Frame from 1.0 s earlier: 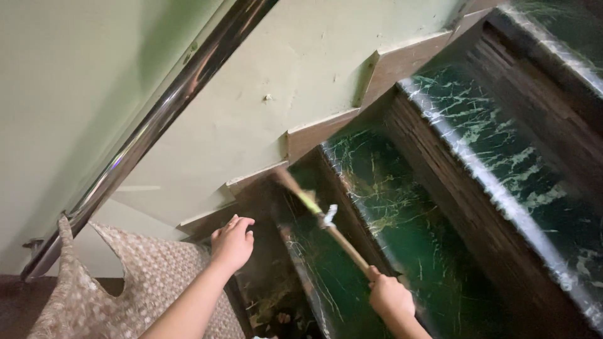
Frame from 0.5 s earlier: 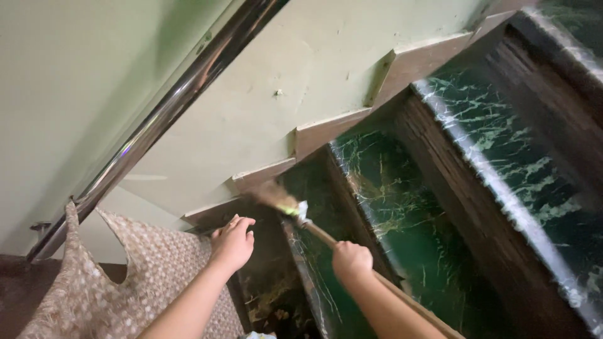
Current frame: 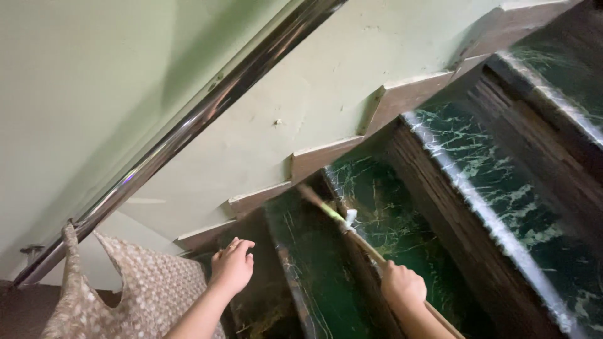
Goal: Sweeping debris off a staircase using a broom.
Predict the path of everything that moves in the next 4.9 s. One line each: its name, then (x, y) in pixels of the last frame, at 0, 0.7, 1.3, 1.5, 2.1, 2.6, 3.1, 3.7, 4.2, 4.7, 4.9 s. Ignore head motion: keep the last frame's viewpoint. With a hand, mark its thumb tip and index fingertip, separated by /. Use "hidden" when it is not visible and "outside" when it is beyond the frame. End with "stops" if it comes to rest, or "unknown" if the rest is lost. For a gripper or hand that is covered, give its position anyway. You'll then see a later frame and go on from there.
straw broom with wooden handle: (357, 238) (318, 240) (303, 253) (301, 261) (339, 292) (321, 300) (351, 333) (333, 332) (363, 325) (324, 279) (315, 299)
left hand: (249, 257)/(251, 246) (243, 263)/(245, 253) (238, 264)/(239, 252) (242, 261)/(244, 250) (257, 276)/(259, 265) (259, 287)/(261, 275) (271, 300)/(274, 288) (295, 291)/(297, 279) (323, 268)/(327, 260) (322, 247)/(329, 245) (318, 255)/(325, 254)
right hand: (386, 273)/(383, 271) (353, 249)/(351, 244) (326, 272)/(329, 272) (332, 280)/(331, 276) (368, 335)/(368, 329) outside/(352, 338) outside outside outside outside/(326, 334) outside

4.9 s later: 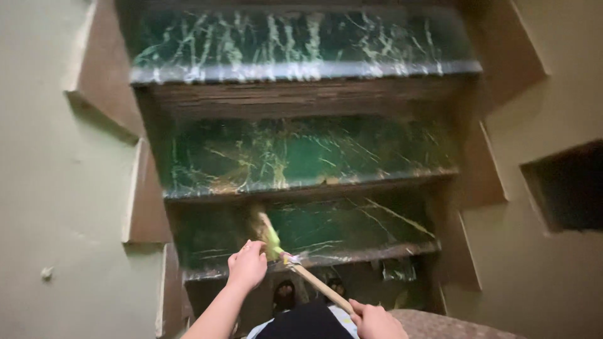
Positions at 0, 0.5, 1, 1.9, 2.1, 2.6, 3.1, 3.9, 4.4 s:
straw broom with wooden handle: (302, 272) (372, 295) (321, 304) outside outside outside outside (411, 324) (410, 313)
beige patterned curtain: (448, 328) (448, 328) (448, 328) (448, 328) (448, 328) (448, 328) (448, 328) outside outside
left hand: (263, 256)/(265, 247) (291, 249)/(292, 240) (313, 242)/(316, 226) (330, 242)/(337, 223) (338, 246)/(348, 227) (349, 260)/(361, 243) (373, 306)/(379, 293) (408, 338)/outside (401, 309)/(401, 311)
right hand: (353, 317)/(351, 301) outside outside outside outside outside outside outside outside

